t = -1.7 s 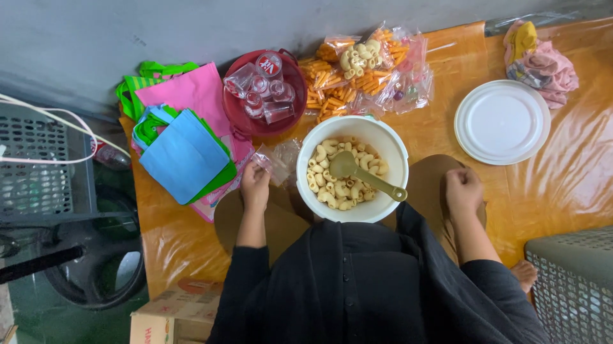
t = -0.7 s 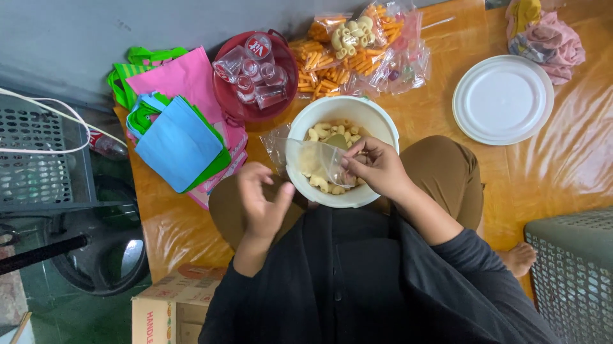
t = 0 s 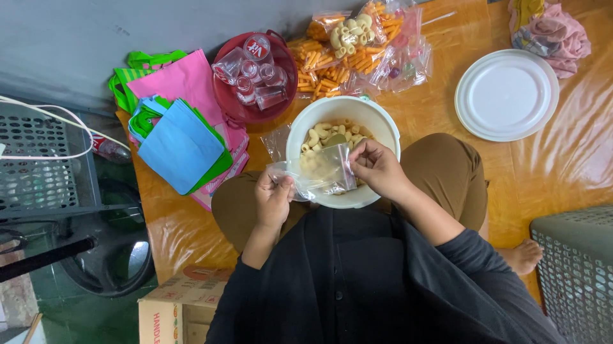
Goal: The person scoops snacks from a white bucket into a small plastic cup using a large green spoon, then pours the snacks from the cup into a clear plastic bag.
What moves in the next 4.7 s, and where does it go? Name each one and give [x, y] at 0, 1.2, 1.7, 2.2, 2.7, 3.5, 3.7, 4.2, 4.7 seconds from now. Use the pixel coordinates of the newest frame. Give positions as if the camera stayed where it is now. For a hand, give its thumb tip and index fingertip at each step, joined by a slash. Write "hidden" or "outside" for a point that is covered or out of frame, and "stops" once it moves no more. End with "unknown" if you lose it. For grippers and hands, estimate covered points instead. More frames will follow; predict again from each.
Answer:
large green spoon: [345, 148] [345, 148] [345, 148] [345, 148] [368, 159] [356, 133] [352, 133] [384, 163] [392, 149]
small clear plastic bag: [316, 172] [321, 171] [322, 190] [334, 192] [302, 154] [312, 158] stops
left hand: [291, 174]/[288, 178] [299, 176]/[285, 185] [322, 235]/[307, 156] [329, 218]/[323, 170] [324, 164]/[296, 127] [328, 165]/[307, 137] stops
right hand: [346, 165]/[348, 158] [348, 185]/[346, 166] [340, 204]/[333, 202] [359, 196]/[347, 184] [379, 174]/[375, 167] [352, 154]/[343, 145] [339, 149]/[333, 142] [396, 161]/[389, 159] [436, 145]/[425, 144]

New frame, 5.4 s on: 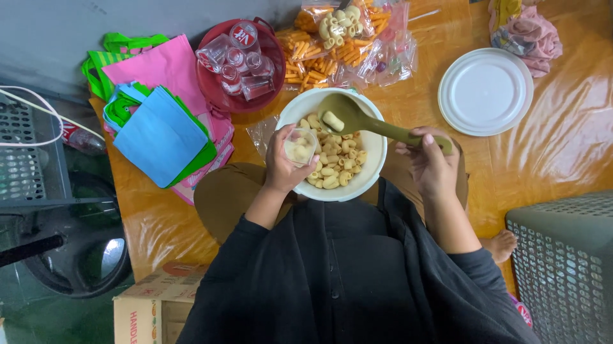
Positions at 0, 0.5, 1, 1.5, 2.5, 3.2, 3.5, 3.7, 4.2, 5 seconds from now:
large green spoon: [375, 126] [368, 144] [353, 160] [382, 124] [342, 160] [380, 128] [368, 133] [360, 149] [356, 156] [377, 149]
right hand: [429, 137]/[420, 133] [390, 147]/[391, 139] [384, 142]/[383, 142] [438, 125]/[437, 124] [358, 150]/[357, 148] [429, 133]/[423, 129] [406, 157]/[399, 147] [371, 149]/[370, 146] [382, 138]/[380, 137] [424, 126]/[416, 129]

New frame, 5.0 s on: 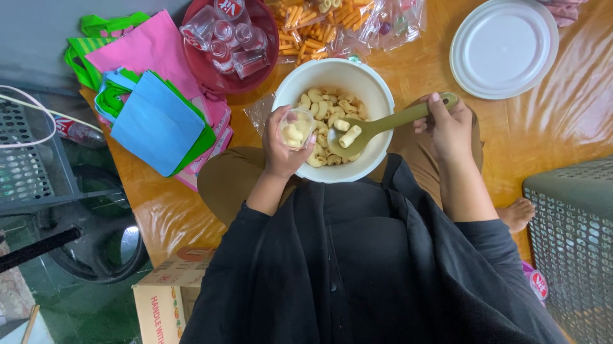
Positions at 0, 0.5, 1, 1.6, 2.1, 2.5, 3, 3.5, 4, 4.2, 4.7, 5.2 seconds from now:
large green spoon: [383, 124] [395, 113] [373, 110] [352, 143] [391, 106] [366, 111] [353, 139] [373, 118] [351, 124] [340, 133] [342, 138] [338, 141]
left hand: [314, 137]/[288, 106] [317, 139]/[290, 107] [314, 135]/[290, 108] [314, 137]/[291, 106] [318, 137]/[290, 105] [314, 137]/[287, 107] [313, 137]/[285, 106] [320, 138]/[294, 106] [295, 125]/[296, 107] [301, 129]/[291, 105] [305, 135]/[284, 103] [306, 135]/[286, 103]
right hand: [435, 95]/[426, 99] [457, 92]/[450, 94] [417, 130]/[409, 123] [371, 125]/[371, 125] [459, 118]/[443, 110] [397, 107]/[391, 104] [380, 116]/[375, 118] [429, 133]/[419, 127] [359, 121]/[358, 115] [350, 125]/[348, 123] [352, 136]/[350, 129] [344, 136]/[343, 129]

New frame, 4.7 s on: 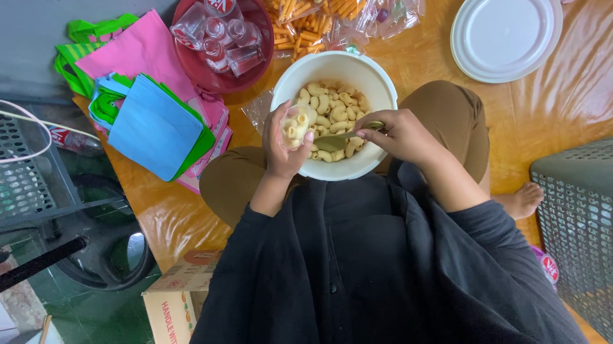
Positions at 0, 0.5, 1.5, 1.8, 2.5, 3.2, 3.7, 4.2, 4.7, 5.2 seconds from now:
large green spoon: [348, 135] [343, 138] [397, 97] [404, 91] [374, 110] [342, 133] [344, 134] [343, 131] [375, 113] [366, 112]
right hand: [358, 131]/[356, 125] [349, 132]/[348, 125] [450, 76]/[443, 79] [462, 72]/[457, 74] [406, 127]/[400, 119] [354, 129]/[350, 125] [359, 123]/[356, 121] [358, 117]/[354, 117] [424, 89]/[413, 94] [411, 148]/[400, 134]

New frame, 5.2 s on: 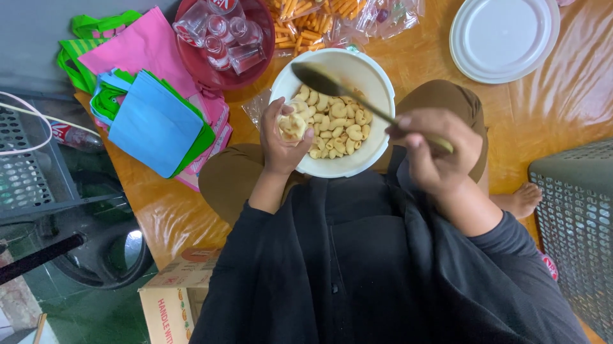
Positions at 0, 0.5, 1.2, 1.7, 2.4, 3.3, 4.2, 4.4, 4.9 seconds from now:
large green spoon: [364, 103] [338, 150] [399, 98] [361, 115] [353, 133] [367, 100] [373, 122] [396, 89] [380, 103]
left hand: [311, 129]/[281, 100] [305, 129]/[280, 100] [312, 129]/[286, 101] [291, 120]/[287, 103] [309, 128]/[278, 99] [293, 119]/[292, 107] [306, 129]/[277, 101] [316, 129]/[291, 101] [311, 123]/[294, 102]
right hand: [408, 138]/[398, 126] [343, 144]/[341, 137] [461, 89]/[445, 95] [376, 112]/[374, 110] [378, 110]/[373, 113] [395, 99]/[387, 100] [410, 87]/[403, 92] [454, 74]/[438, 81] [402, 115]/[396, 112]

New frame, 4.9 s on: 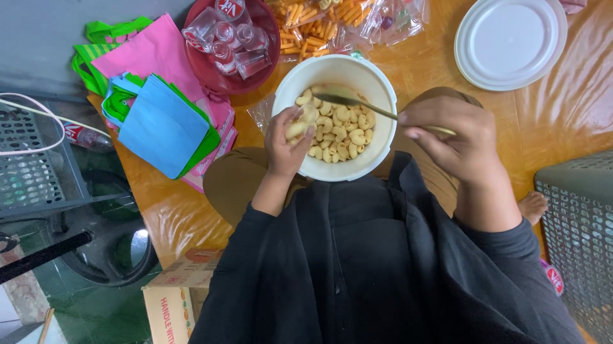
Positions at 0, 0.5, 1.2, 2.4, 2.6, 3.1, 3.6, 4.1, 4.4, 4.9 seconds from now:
large green spoon: [377, 110] [378, 130] [365, 136] [342, 150] [350, 141] [395, 97] [380, 118] [357, 107] stops
small clear plastic bag: [301, 123] [301, 122] [297, 125] [298, 125] [298, 126] [302, 126] [303, 126] [316, 133] [327, 137] [339, 135]
left hand: [313, 127]/[296, 107] [307, 123]/[301, 108] [305, 125]/[291, 106] [310, 129]/[290, 106] [318, 133]/[287, 105] [319, 135]/[292, 108] [315, 128]/[300, 109] [332, 143]/[316, 113] [314, 174]/[313, 110] [360, 168]/[331, 119]
right hand: [399, 122]/[393, 118] [386, 127]/[384, 121] [396, 104]/[391, 109] [349, 144]/[347, 137] [367, 124]/[363, 126] [455, 92]/[440, 97] [382, 125]/[377, 121] [337, 153]/[327, 132] [335, 151]/[335, 147] [354, 144]/[365, 134]

